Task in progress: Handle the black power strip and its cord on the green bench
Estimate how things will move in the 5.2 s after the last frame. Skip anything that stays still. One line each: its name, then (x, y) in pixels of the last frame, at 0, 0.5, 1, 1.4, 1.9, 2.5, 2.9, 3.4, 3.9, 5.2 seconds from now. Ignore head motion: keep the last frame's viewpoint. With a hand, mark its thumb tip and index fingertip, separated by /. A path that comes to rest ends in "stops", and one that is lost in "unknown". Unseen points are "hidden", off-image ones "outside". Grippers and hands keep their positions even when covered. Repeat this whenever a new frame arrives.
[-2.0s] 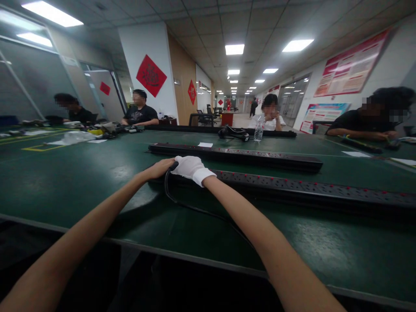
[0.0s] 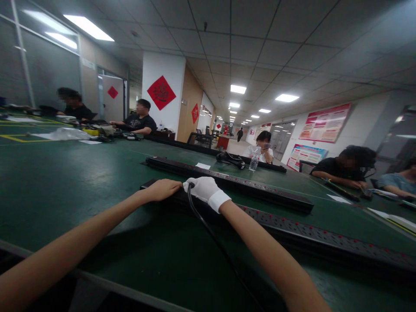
left hand: (182, 187)/(182, 189) (181, 186)/(179, 190) (183, 188)/(186, 188) (184, 188)/(189, 186) (182, 187)/(189, 187) (181, 188)/(189, 187) (182, 188)/(191, 186) (181, 188)/(190, 188) stops
right hand: (186, 185)/(189, 185) (183, 192)/(184, 184) stops

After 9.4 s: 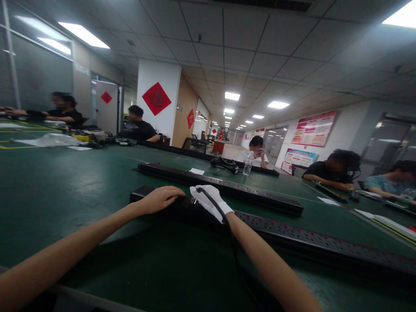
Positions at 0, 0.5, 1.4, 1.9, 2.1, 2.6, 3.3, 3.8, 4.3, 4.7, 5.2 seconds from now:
black power plug with cord: (199, 190) (196, 196) (191, 201) stops
left hand: (175, 197)/(184, 195) (184, 210)/(188, 194) stops
right hand: (192, 186)/(194, 193) (190, 192)/(197, 196) (183, 201)/(194, 198) stops

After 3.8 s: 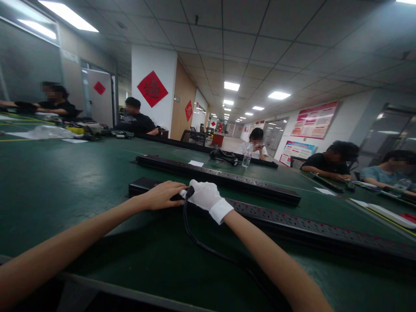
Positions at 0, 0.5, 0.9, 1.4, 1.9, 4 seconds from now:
black power plug with cord: (190, 192) (190, 191) (190, 192) (190, 191) (190, 191) (205, 184)
right hand: (182, 192)/(193, 189) (182, 193)/(193, 188) (182, 191)/(193, 189) (182, 193)/(193, 188) (183, 191)/(193, 189) (200, 176)/(203, 185)

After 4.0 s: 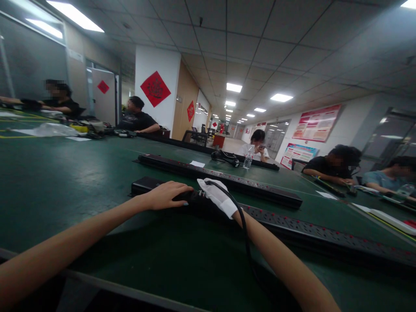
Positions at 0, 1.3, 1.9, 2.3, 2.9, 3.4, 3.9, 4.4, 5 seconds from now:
black power plug with cord: (208, 185) (205, 193) stops
left hand: (186, 203)/(193, 189) (197, 210)/(199, 195) (197, 209)/(199, 194) (196, 209)/(202, 192) stops
right hand: (203, 177)/(205, 186) (199, 193)/(205, 182) (201, 193)/(207, 183) stops

